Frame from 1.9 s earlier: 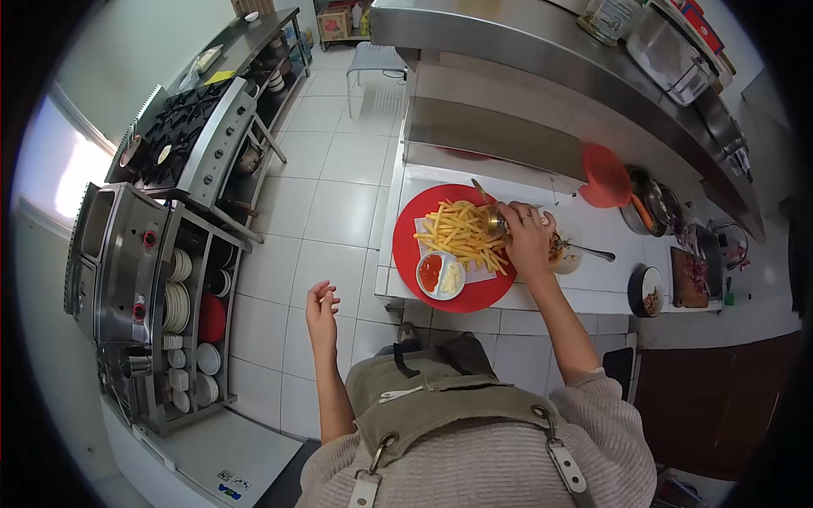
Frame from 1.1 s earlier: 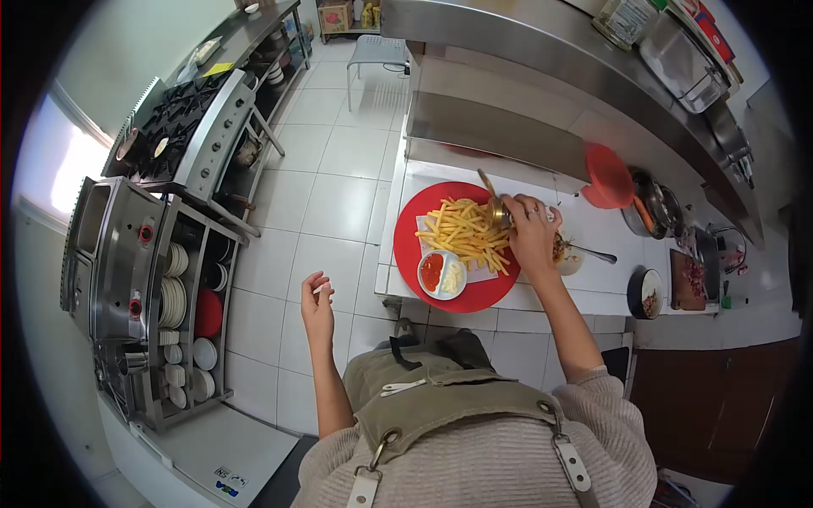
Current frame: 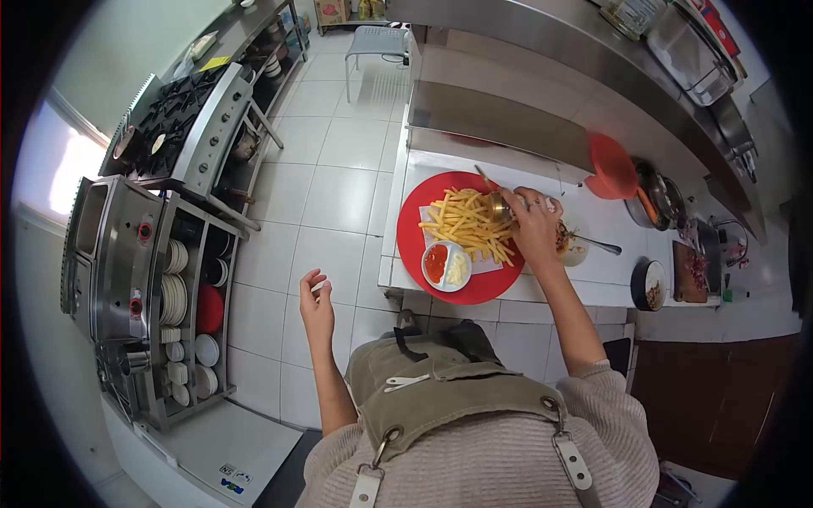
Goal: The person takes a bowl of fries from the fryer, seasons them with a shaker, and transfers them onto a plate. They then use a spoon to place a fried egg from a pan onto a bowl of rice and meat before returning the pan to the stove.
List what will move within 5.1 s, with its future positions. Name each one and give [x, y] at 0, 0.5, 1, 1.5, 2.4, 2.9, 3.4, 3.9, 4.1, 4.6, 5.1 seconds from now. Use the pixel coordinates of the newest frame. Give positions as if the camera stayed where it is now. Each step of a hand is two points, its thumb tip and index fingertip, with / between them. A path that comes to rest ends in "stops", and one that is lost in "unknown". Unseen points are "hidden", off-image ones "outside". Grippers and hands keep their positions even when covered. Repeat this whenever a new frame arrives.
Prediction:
gold-lidded seasoning jar: [509, 207] [512, 206] [516, 199] [522, 207] outside outside outside stops
metal spoon: [593, 241] [593, 241] [593, 241] [593, 241] [593, 241] [593, 241] [593, 241] [593, 241] [595, 237] [597, 267] [622, 281]
white bowl of chili relish: [568, 243] [568, 243] [568, 243] [568, 243] [568, 243] [568, 243] [568, 243] [568, 243] [568, 243] [588, 245] [605, 250]
left hand: [326, 284]/[318, 271] [327, 284]/[320, 271] [332, 284]/[324, 271] [339, 282]/[331, 269] [352, 258]/[343, 243] [339, 271]/[327, 257] [365, 278]/[358, 262] [460, 240]/[462, 227] [544, 262]/[532, 243] [582, 278]/[557, 256] [604, 301]/[588, 280]
right hand: [523, 214]/[508, 189] [523, 218]/[507, 194] [525, 212]/[515, 183] [524, 223]/[528, 192] outside outside [681, 131]/[706, 87] [606, 252]/[606, 250] [614, 242]/[607, 236] [616, 270]/[609, 267] [639, 288]/[631, 285]

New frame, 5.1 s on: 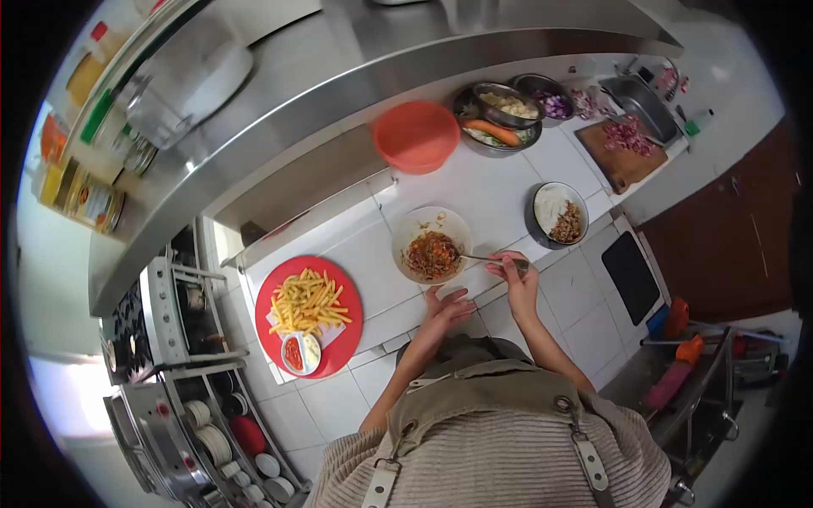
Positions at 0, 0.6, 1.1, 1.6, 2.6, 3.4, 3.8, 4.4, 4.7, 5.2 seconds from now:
metal spoon: [483, 259] [469, 258] [557, 241] [591, 238] [591, 237] [575, 242] [580, 238] [502, 222] [494, 237] [501, 233]
white bowl of chili relish: [431, 246] [434, 238] [456, 228] stops
left hand: [461, 301]/[443, 282] [435, 293]/[422, 270] [466, 290]/[444, 258] [493, 292]/[490, 264] [490, 289]/[486, 262] [488, 288]/[485, 262] [486, 289]/[485, 265] [453, 269]/[425, 243] [451, 270]/[425, 240] [446, 271]/[423, 243]
right hand: [507, 255]/[496, 256] [496, 258]/[487, 257] [581, 258]/[572, 253] [597, 249]/[593, 248] [591, 253]/[590, 250] [571, 266]/[570, 260] [577, 255]/[577, 250] [519, 232]/[514, 230] [520, 232]/[511, 234] [530, 231]/[521, 233]

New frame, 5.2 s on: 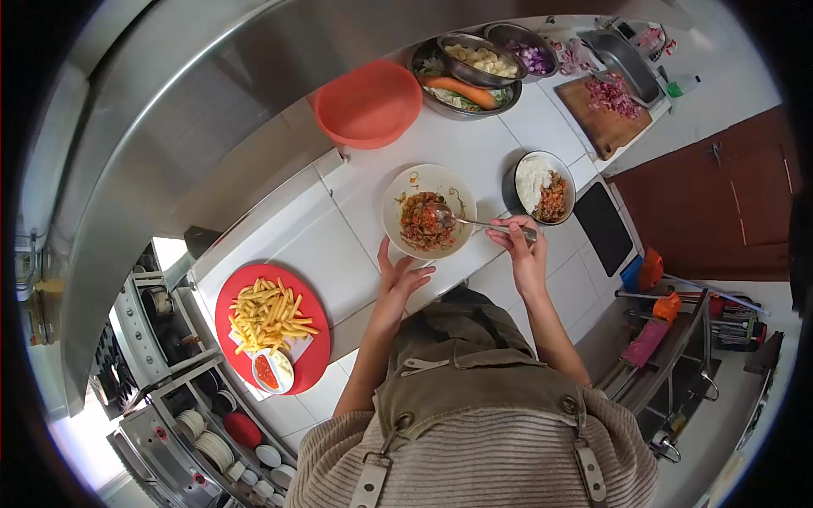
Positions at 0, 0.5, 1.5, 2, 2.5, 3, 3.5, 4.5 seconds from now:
metal spoon: [480, 224] [470, 230] [595, 201] [604, 191] [610, 202] [562, 183] [442, 196] [315, 185]
white bowl of chili relish: [429, 212] [429, 213] [418, 216] [410, 218] [420, 214] [438, 194] [417, 182] [297, 154]
left hand: [418, 273]/[387, 237] [417, 275]/[386, 239] [394, 261]/[373, 248] [396, 259]/[376, 245] [429, 255]/[407, 238] [441, 240]/[420, 219] [413, 232]/[386, 218] [305, 187]/[289, 178]
right hand: [515, 221]/[504, 222] [504, 223]/[493, 224] [624, 198]/[615, 199] [627, 197]/[621, 196] [630, 217]/[627, 213] [598, 182]/[588, 182] [503, 183]/[481, 179] [522, 239]/[499, 232]

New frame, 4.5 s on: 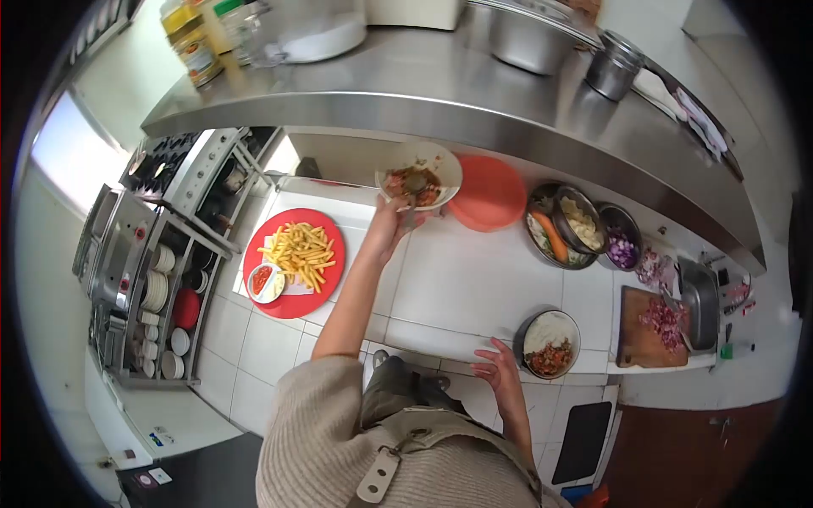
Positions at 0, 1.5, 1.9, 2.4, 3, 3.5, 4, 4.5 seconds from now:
white bowl of chili relish: [419, 177] [385, 166] stops
steel fryer lid: [97, 257] [97, 257] [97, 257] [92, 268] [107, 252] [115, 218] [110, 218] hidden
left hand: [406, 199]/[402, 188] [230, 394]/[244, 401] [209, 369]/[219, 372] [190, 338]/[197, 340] [163, 341]/[169, 342] [157, 317]/[163, 320] [152, 330]/[158, 333] [194, 415]/[197, 419]
right hand: [503, 353]/[493, 340] [152, 319]/[154, 319] [134, 253]/[136, 255] [80, 259]/[80, 257] [91, 249]/[91, 247] [104, 217]/[103, 214] [104, 213]/[105, 211] [101, 210]/[100, 206]

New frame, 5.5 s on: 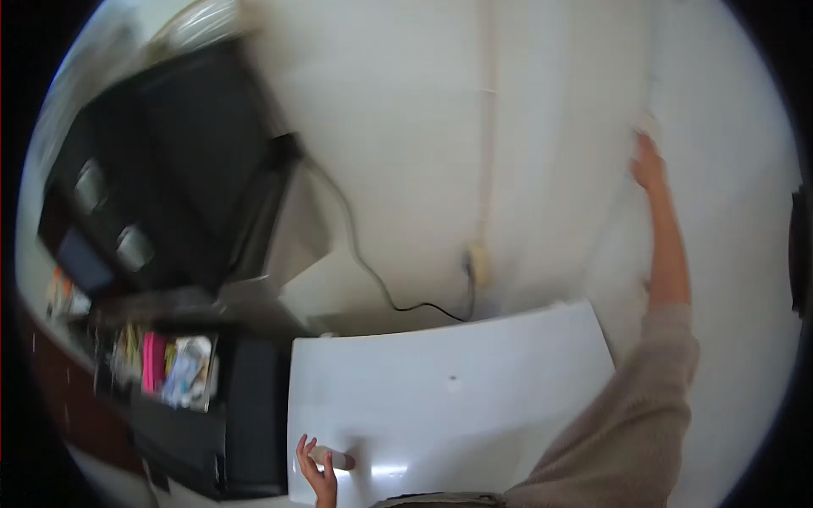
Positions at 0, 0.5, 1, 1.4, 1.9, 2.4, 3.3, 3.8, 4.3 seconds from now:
squeeze bottle of brown sauce: [332, 458] outside outside hidden hidden hidden hidden hidden hidden

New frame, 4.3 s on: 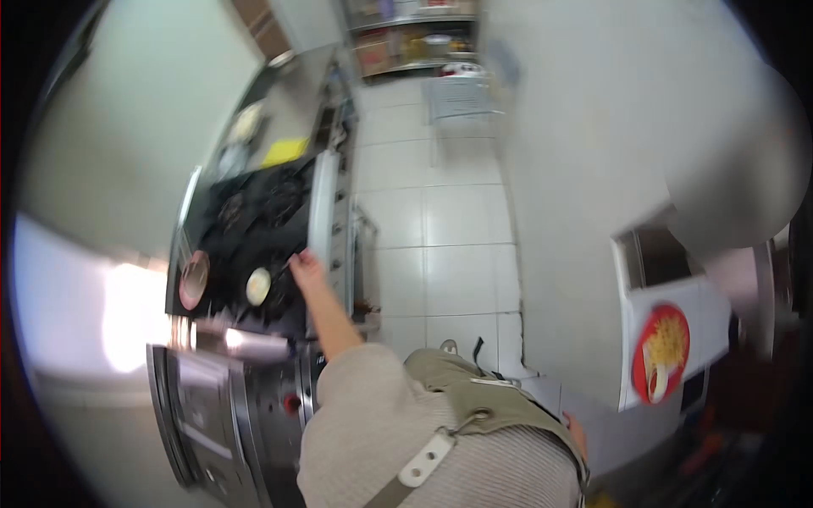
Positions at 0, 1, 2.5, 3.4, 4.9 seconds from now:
small black pan with fried egg: [259, 286] [355, 263] [745, 437] hidden hidden
left hand: [288, 254]/[295, 253] [419, 303]/[414, 297] [731, 436]/[729, 434] unknown
right hand: [557, 419]/[565, 412] [568, 463]/[575, 455] unknown

